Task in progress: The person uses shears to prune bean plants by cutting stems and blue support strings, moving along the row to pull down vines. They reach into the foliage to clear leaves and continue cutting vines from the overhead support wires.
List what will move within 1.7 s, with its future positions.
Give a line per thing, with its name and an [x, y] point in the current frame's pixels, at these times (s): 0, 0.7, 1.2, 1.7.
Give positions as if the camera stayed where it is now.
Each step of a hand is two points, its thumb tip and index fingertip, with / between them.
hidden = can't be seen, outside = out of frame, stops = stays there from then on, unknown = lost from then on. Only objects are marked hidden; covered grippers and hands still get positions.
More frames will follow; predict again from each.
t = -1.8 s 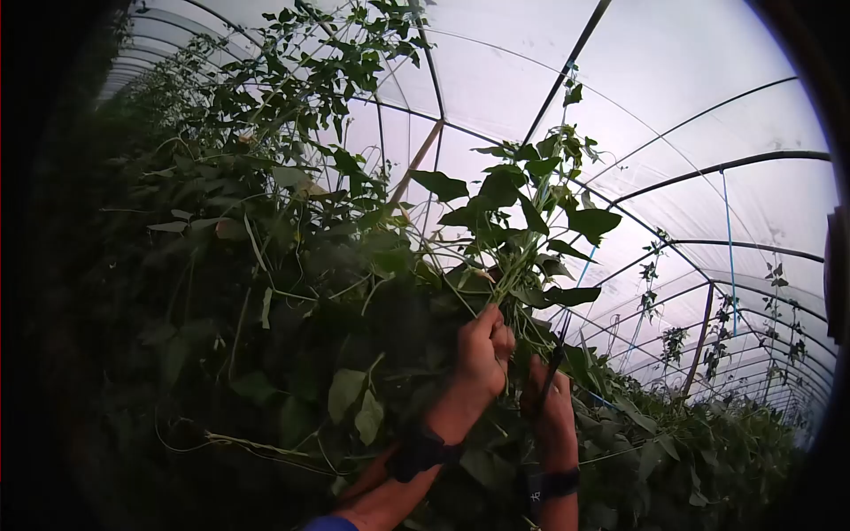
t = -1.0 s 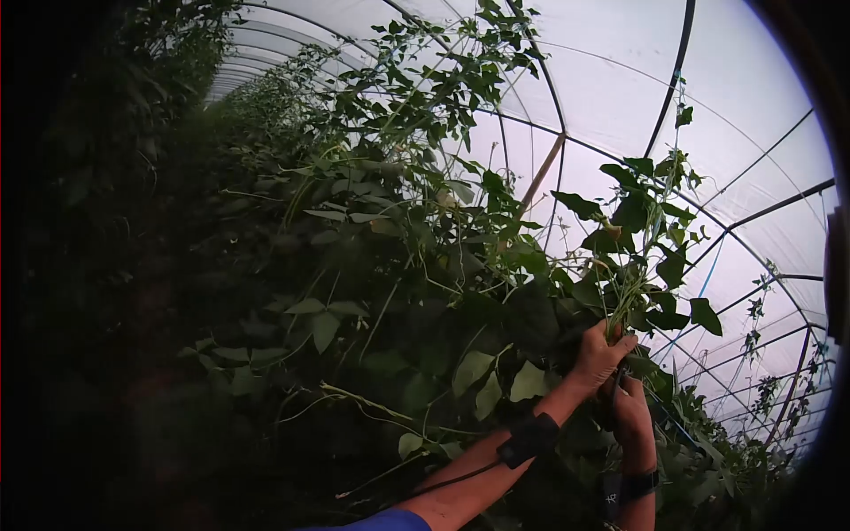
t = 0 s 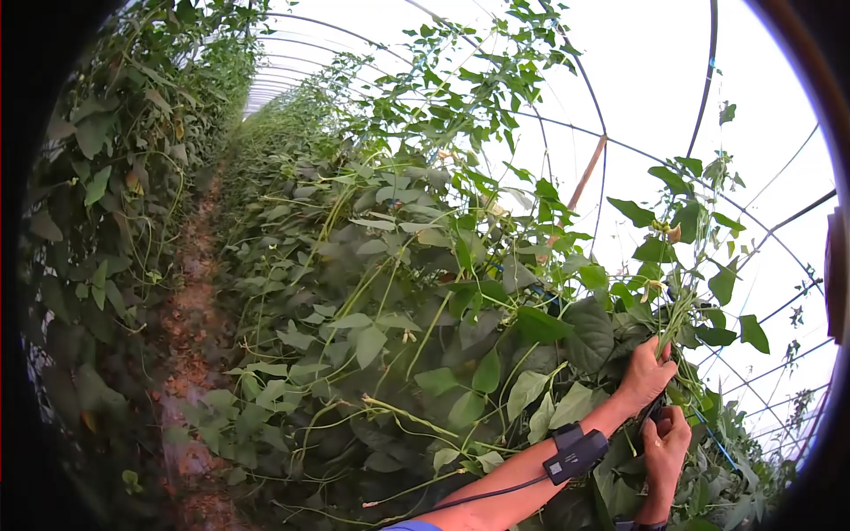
black shears: [657, 409] [683, 401] [681, 388] [673, 374]
left hand: [674, 362]/[668, 355] [656, 317]/[657, 338] [659, 300]/[656, 317] [653, 314]/[652, 333]
right hand: [650, 423]/[660, 422] [684, 398]/[675, 414] [688, 371]/[674, 412] [666, 366]/[659, 393]

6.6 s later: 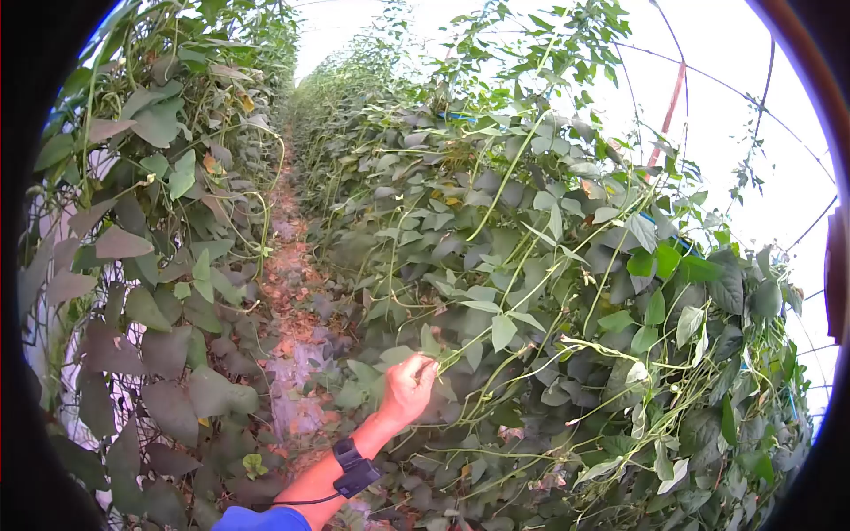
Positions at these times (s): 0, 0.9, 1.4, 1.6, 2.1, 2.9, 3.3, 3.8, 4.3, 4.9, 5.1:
black shears: hidden [478, 428] [409, 515] [408, 525] [409, 529] [416, 490] [416, 482] [454, 438] [450, 435] [446, 469] [439, 485]
leafy bean shoot: hidden [399, 373] [399, 373] [399, 373] [399, 373] [395, 393] [403, 405] [410, 426] [399, 438] [343, 454] hidden

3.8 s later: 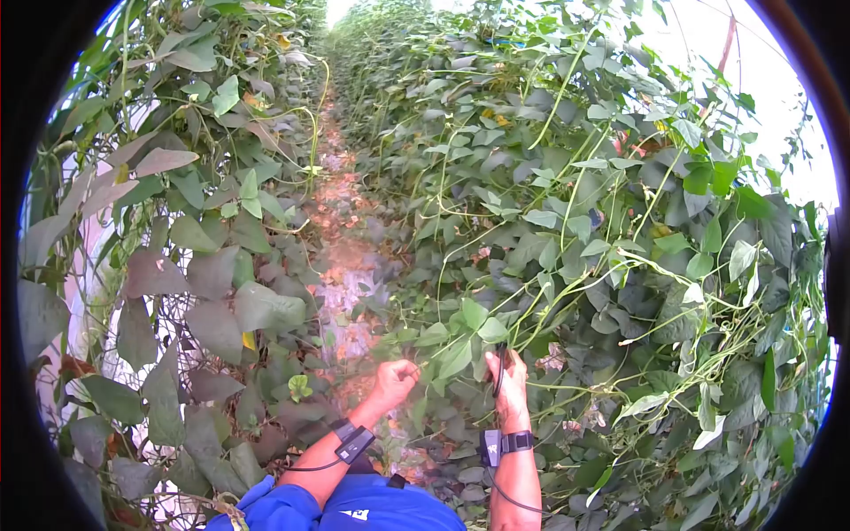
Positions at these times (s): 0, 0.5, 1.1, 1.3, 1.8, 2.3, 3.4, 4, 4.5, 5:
black shears: [502, 356] [497, 354] [490, 390] [482, 408] [463, 435] [458, 437] [384, 399] [387, 409] [381, 423] [412, 408]
leafy bean shoot: [458, 339] [445, 352] [387, 367] hidden hidden hidden hidden hidden hidden hidden
thin bean tendril: hidden hidden hidden [422, 397] [391, 401] [354, 388] [361, 433] hidden hidden hidden
long bean tendril: hidden hidden hidden hidden hidden [417, 323] [417, 323] [389, 366] [398, 358] [348, 323]
left hand: [409, 378]/[417, 376] [411, 395]/[416, 394] [410, 412]/[412, 398] [394, 392]/[398, 389] [367, 403]/[371, 405] [336, 413]/[338, 412] [374, 446]/[369, 436] [341, 434]/[347, 435] [395, 369]/[392, 362] [347, 338]/[350, 342]
right hand: [486, 356]/[493, 355] [487, 352]/[492, 357] [477, 387]/[476, 392] [468, 404]/[467, 407] [452, 431]/[453, 437] [445, 436]/[448, 442] [373, 406]/[387, 403] [376, 421]/[388, 416] [377, 435]/[388, 427] [396, 418]/[412, 417]

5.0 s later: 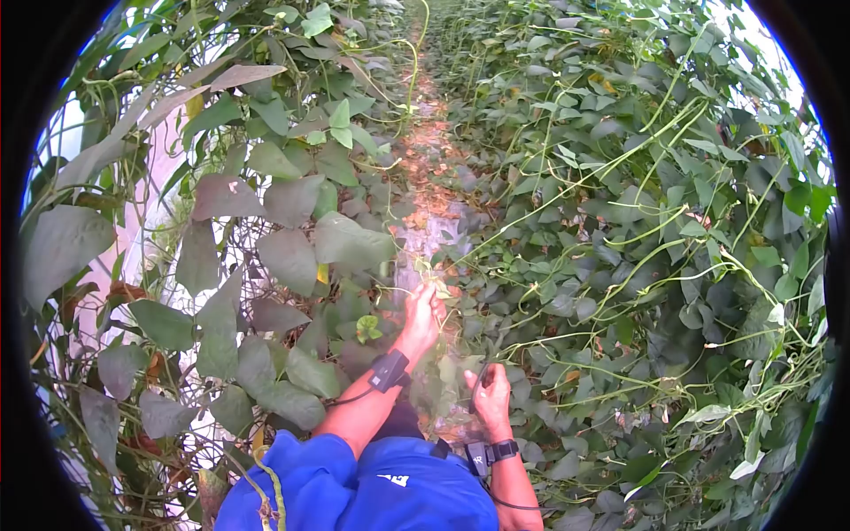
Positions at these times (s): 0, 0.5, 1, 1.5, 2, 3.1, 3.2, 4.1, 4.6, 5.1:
black shears: [486, 368] [454, 360] [468, 349] [546, 294] [548, 262] [513, 297] [509, 298] [502, 258] [511, 241] [511, 240]
long bean tendril: [436, 268] [437, 267] [438, 273] [440, 305] [432, 326] hidden hidden hidden hidden hidden
left hand: [433, 284]/[436, 288] [434, 271]/[441, 275] [427, 284]/[430, 299] [438, 321]/[438, 328] [437, 341]/[438, 344] [447, 338]/[438, 334] [447, 333]/[439, 329] [458, 300]/[451, 300] [469, 264]/[465, 264] [508, 169]/[510, 165]
right hand: [467, 375]/[483, 377] [459, 362]/[441, 374] [467, 353]/[462, 371] [531, 294]/[531, 302] [532, 268]/[541, 289] [501, 296]/[506, 306] [499, 296]/[504, 311] [491, 259]/[495, 268] [502, 238]/[502, 247] [502, 238]/[503, 247]

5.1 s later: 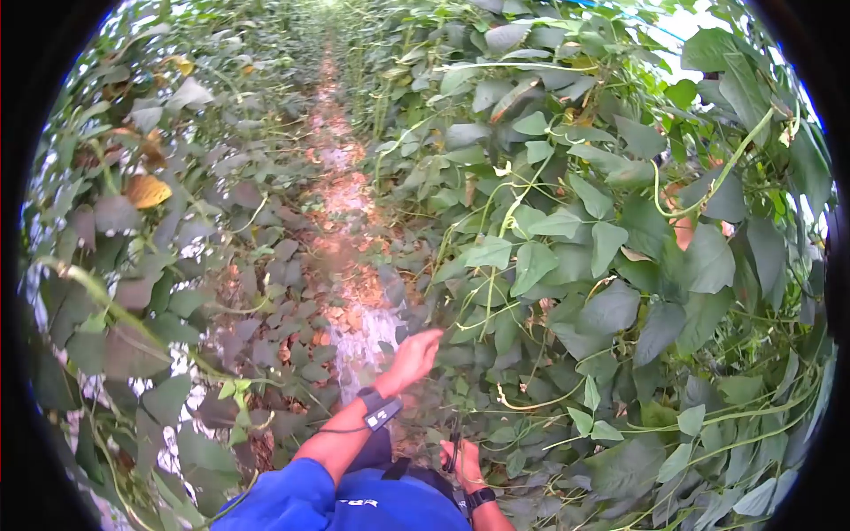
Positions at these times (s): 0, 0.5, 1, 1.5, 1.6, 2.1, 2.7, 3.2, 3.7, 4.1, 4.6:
black shears: [456, 438] [445, 417] [438, 360] [419, 348] [413, 348] [385, 343] [383, 309] [376, 302] [406, 284] [547, 172] hidden
thin bean tendril: [471, 325] [471, 325] [438, 302] [389, 321] [383, 325] [371, 354] hidden hidden hidden hidden hidden
left hand: [435, 346]/[438, 333] [462, 286]/[481, 268] [421, 309]/[417, 311] [374, 332]/[370, 336] [370, 336]/[366, 339] [362, 361]/[359, 362] [353, 365]/[351, 370] [348, 371]/[344, 375] [364, 370]/[365, 361] [381, 371]/[382, 366] [433, 328]/[437, 324]
right hand: [443, 441]/[446, 448] [431, 413]/[433, 419] [422, 365]/[431, 373] [406, 356]/[417, 360] [403, 352]/[414, 357] [377, 350]/[392, 348] [374, 318]/[393, 319] [371, 304]/[387, 313] [392, 295]/[409, 297] [515, 184]/[544, 181] unknown

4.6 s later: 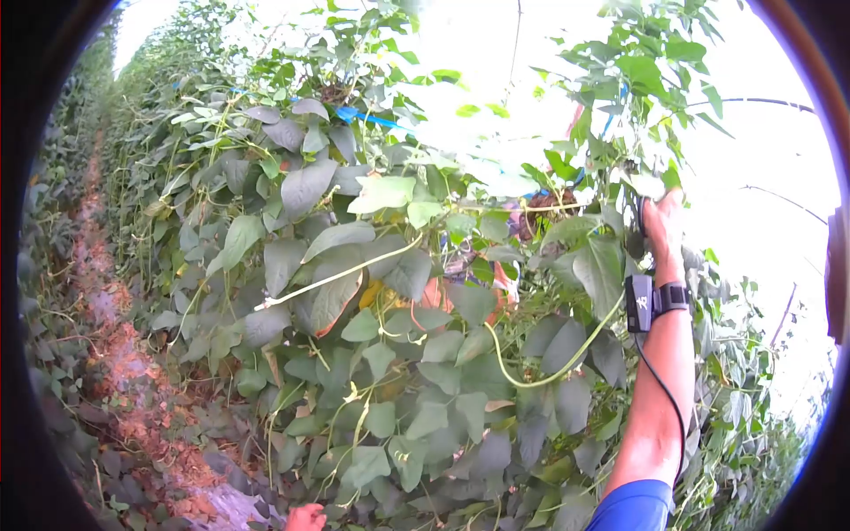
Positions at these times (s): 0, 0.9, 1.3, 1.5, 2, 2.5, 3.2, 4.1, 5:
black shears: [641, 212] [647, 236] [625, 231] [620, 227] [688, 275] [651, 162] [648, 182] [664, 177] [643, 169]
tall bunch of bean vines with pods: [631, 93] [631, 93] [627, 77] [627, 74] [636, 69] [649, 71] [655, 71] [645, 49] [632, 42]
left hand: [322, 516]/[320, 509] [629, 202]/[606, 168] [643, 193]/[636, 190] [637, 190]/[635, 189] [631, 192]/[623, 183] [635, 215]/[623, 202] [621, 222]/[615, 197] [652, 156]/[639, 136] [644, 135]/[637, 138]
right hand: [641, 193]/[660, 194] [628, 236]/[642, 240] [615, 239]/[630, 243] [613, 240]/[630, 241] [665, 250]/[677, 258] [652, 153]/[637, 147] [634, 161]/[626, 155] [642, 171]/[645, 176] [629, 173]/[641, 174]

